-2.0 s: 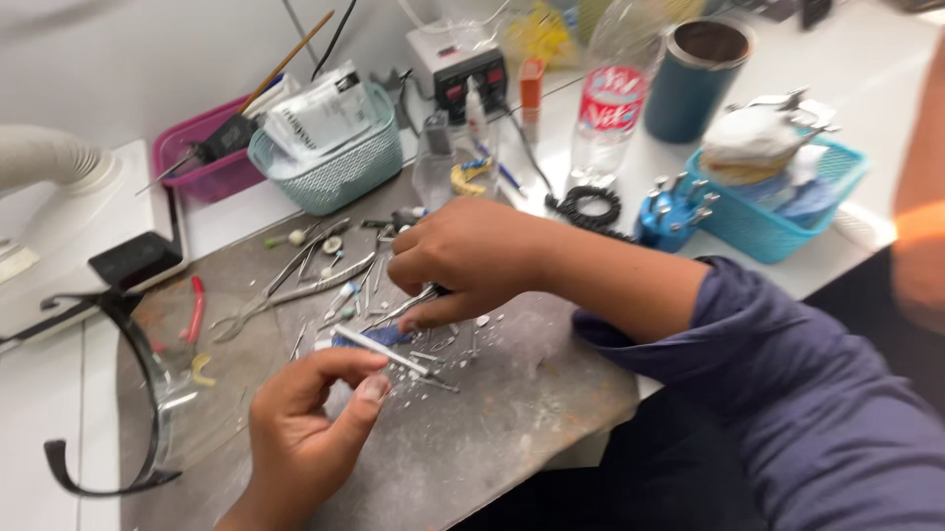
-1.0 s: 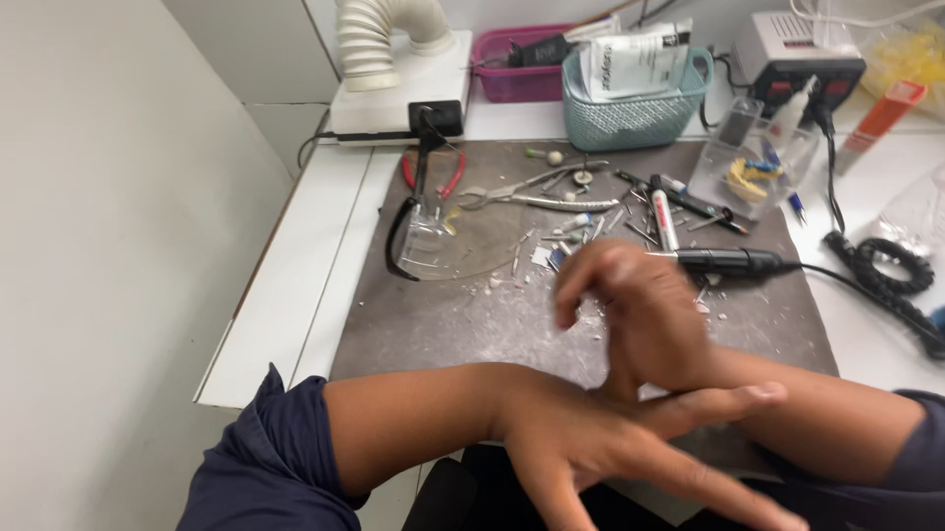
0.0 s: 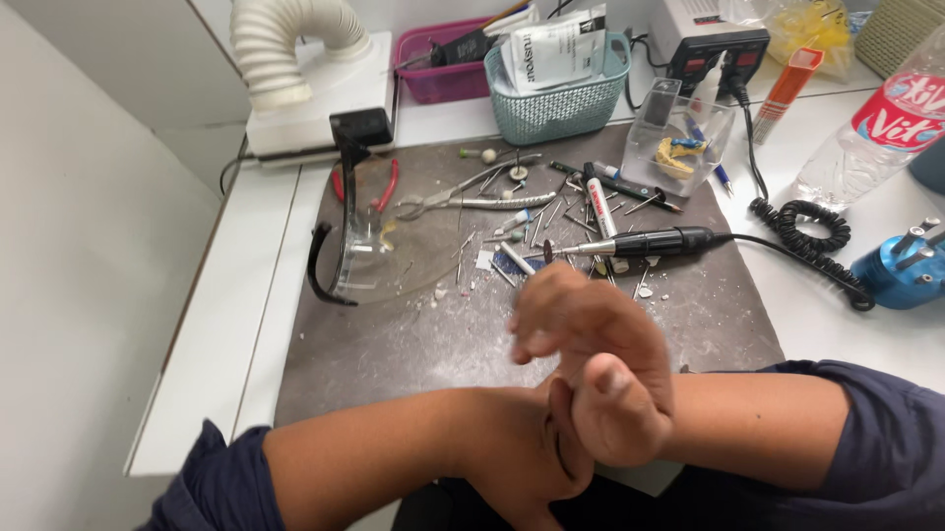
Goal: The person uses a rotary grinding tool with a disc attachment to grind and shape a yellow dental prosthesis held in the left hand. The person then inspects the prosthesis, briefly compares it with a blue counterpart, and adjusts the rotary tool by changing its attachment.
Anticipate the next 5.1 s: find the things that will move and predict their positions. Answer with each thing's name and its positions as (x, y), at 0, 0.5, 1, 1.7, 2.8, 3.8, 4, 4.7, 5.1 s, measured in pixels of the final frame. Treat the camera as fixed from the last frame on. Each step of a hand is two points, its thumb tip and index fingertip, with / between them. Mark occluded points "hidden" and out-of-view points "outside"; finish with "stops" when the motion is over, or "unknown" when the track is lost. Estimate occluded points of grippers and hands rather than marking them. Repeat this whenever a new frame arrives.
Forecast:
black and silver rotary handpiece: (642, 243) (642, 243) (642, 243) (642, 243) (642, 243) (642, 243) (642, 243) (632, 243) (612, 212)
clear plastic container with yellow pieces: (676, 142) (676, 142) (676, 142) (676, 142) (666, 143) (443, 114) stops
left hand: outside/(539, 450) (529, 351)/(519, 350) (523, 345)/(521, 355) (512, 337)/(522, 342) (584, 293)/(585, 278) (591, 286)/(588, 287) (563, 245)/(553, 224) (560, 275)/(565, 229) (522, 244)/(513, 214)
right hand: (610, 353)/(558, 338) (538, 374)/(478, 267) (494, 350)/(461, 291) (490, 358)/(464, 283) (719, 159)/(710, 149) (412, 128)/(443, 80) (485, 136)/(507, 101) (639, 273)/(627, 239) (616, 246)/(604, 202)

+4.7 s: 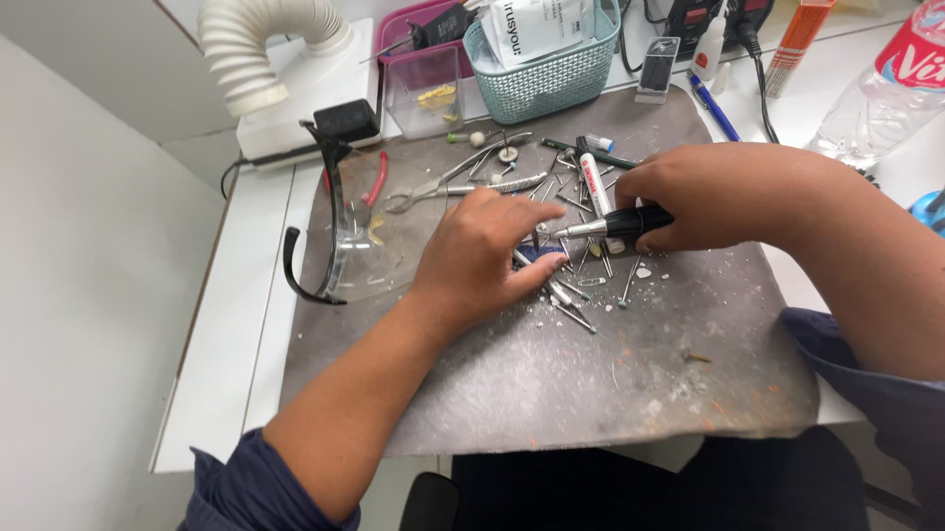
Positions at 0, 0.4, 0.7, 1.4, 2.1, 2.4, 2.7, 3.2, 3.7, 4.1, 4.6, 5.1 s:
black and silver rotary handpiece: (628, 223) (597, 195) (582, 197) (581, 194) (566, 193) (574, 172) outside outside (840, 276) (702, 334) (905, 266) (880, 260)
left hand: (558, 260)/(559, 212) (511, 232)/(500, 202) (487, 222)/(453, 161) (467, 203)/(466, 162) (442, 215)/(435, 173) (441, 226)/(403, 150) (461, 223)/(437, 164) (494, 207)/(488, 176) (541, 229)/(547, 195) (565, 279)/(592, 246) (565, 270)/(587, 244) (530, 236)/(547, 223)
right hand: (645, 251)/(631, 215) (616, 225)/(601, 180) (593, 230)/(599, 176) (598, 218)/(605, 169) (565, 216)/(574, 173) (563, 194)/(579, 144) outside outside (776, 177)/(761, 168) (642, 196)/(695, 136) (889, 110)/(769, 168) (824, 105)/(775, 156)

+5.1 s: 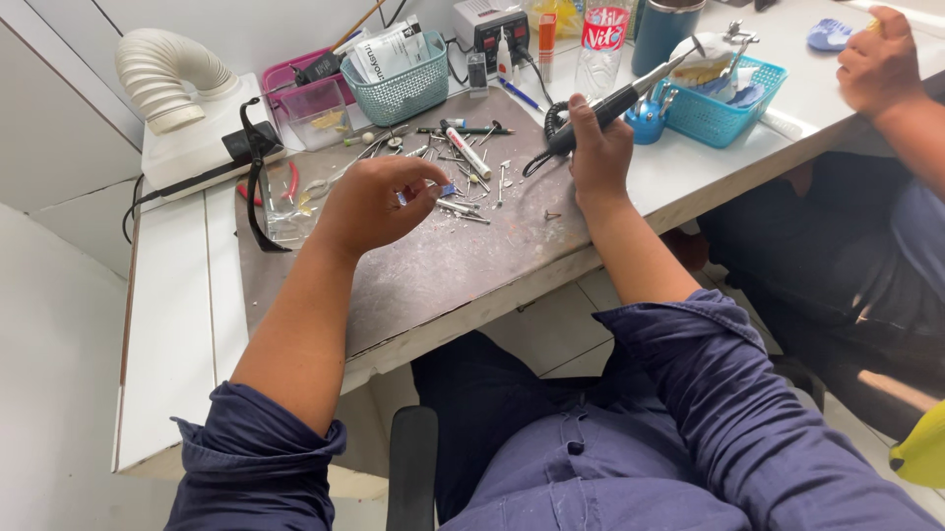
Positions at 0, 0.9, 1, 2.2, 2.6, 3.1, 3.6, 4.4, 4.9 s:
silver craft knife: (456, 207) (465, 213) (465, 213) (407, 141) (410, 146) (412, 155) (445, 177) (436, 154) (429, 151)
left hand: (435, 195)/(444, 181) (463, 219)/(477, 205) (463, 215)/(480, 205) (404, 121)/(393, 112) (407, 129)/(396, 119) (408, 137)/(397, 134) (443, 161)/(433, 149) (437, 152)/(431, 147) (424, 131)/(424, 133)
right hand: (571, 53)/(562, 93) (591, 38)/(569, 79) (592, 37)/(570, 78) (592, 58)/(576, 89) (581, 66)/(566, 96) (583, 72)/(568, 100) stops

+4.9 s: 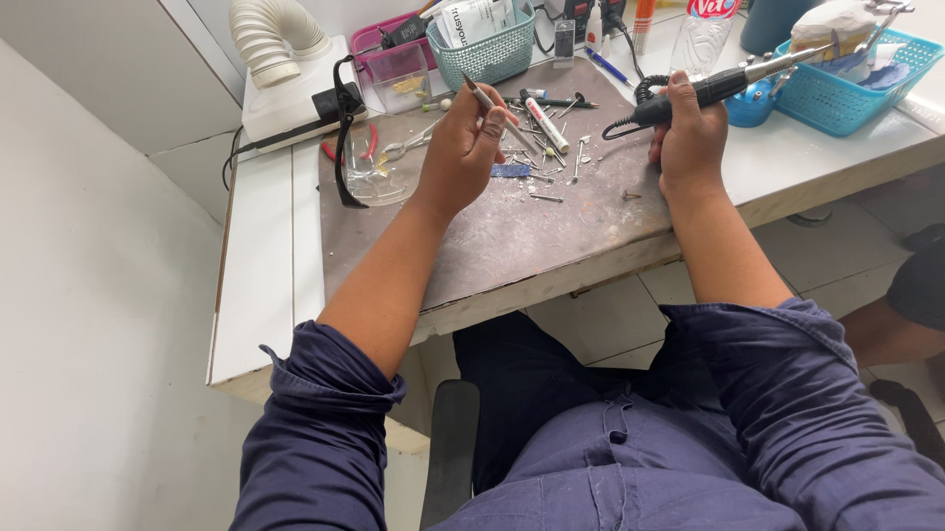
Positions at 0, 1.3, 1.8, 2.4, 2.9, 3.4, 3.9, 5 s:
black and silver rotary handpiece: (718, 87) (720, 88) (719, 90) (720, 90) (719, 90) (718, 88) (687, 90) (644, 110)
silver craft knife: (505, 121) (521, 219) stops
blue and red paper strip: (511, 171) (515, 143) (524, 151) (506, 151) (495, 116) (488, 105) (476, 107) (482, 75)
left hand: (502, 101)/(502, 103) (492, 114)/(485, 120) (502, 120)/(494, 126) (486, 131)/(484, 130) (476, 143)/(471, 138) (485, 136)/(496, 119) (486, 133)/(491, 108) (493, 125)/(495, 111)
right hand: (678, 45)/(655, 75) (679, 49)/(655, 77) (680, 50)/(655, 78) (681, 54)/(656, 82) (680, 47)/(653, 76) (677, 44)/(653, 73) (644, 39)/(629, 67) (592, 105)/(621, 96)

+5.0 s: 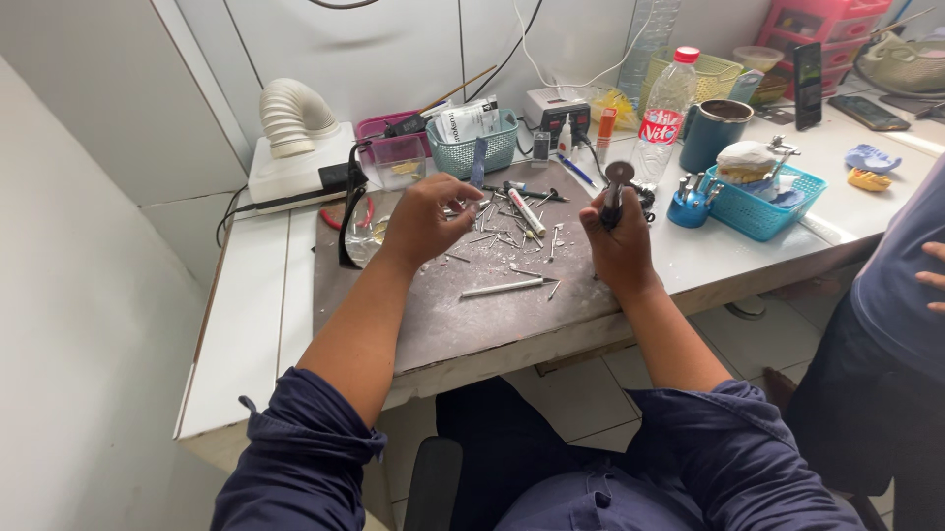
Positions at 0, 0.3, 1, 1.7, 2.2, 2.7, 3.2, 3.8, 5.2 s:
black and silver rotary handpiece: (613, 202) (613, 196) (576, 206) (475, 231) (457, 264) (438, 245) (457, 242) (485, 259) (452, 284)
blue and red paper strip: (478, 162) (480, 165) (494, 246) stops
left hand: (484, 204)/(487, 192) (475, 198)/(485, 187) (494, 231)/(493, 216) (491, 215)/(519, 196) (498, 258)/(523, 244) (463, 208)/(481, 195) (496, 223)/(516, 216) (525, 252)/(540, 231) (457, 250)/(480, 255)
right hand: (571, 195)/(593, 190) (579, 189)/(600, 191) (554, 220)/(575, 204) (471, 257)/(469, 240) (472, 306)/(449, 290) (453, 257)/(457, 232) (455, 276)/(435, 251) (472, 267)/(462, 246) (450, 309)/(453, 294)

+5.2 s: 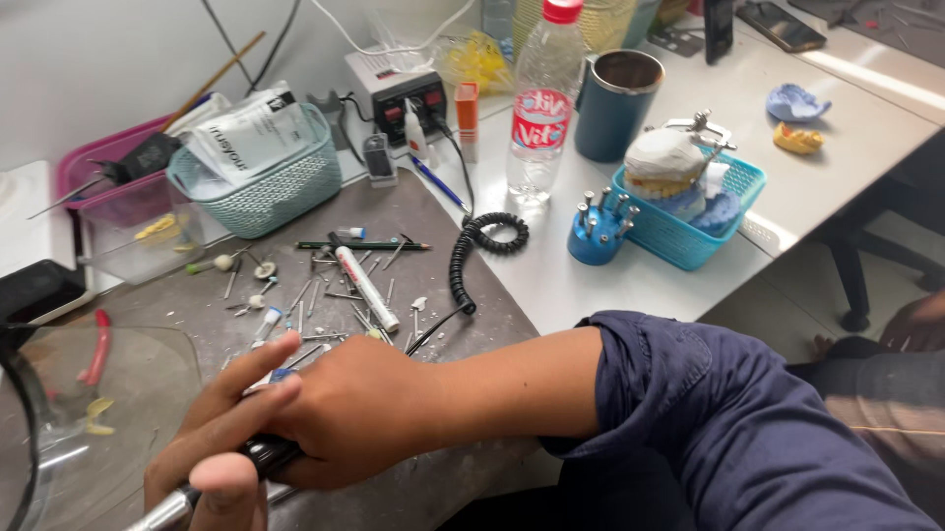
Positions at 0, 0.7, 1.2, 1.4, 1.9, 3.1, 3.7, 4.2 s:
black and silver rotary handpiece: (254, 460) (219, 457) (243, 488) (231, 425) (240, 443) (225, 436) stops
left hand: (211, 474)/(293, 397) (158, 459)/(234, 357) (192, 495)/(280, 431) (200, 418)/(240, 352) (143, 433)/(261, 367) (120, 436)/(239, 366) (119, 437)/(233, 372) (125, 443)/(238, 370)
right hand: (277, 468)/(279, 438) (242, 441)/(239, 423) outside/(252, 500) (269, 435)/(261, 398) (266, 455)/(249, 422) (260, 458)/(233, 411) stops

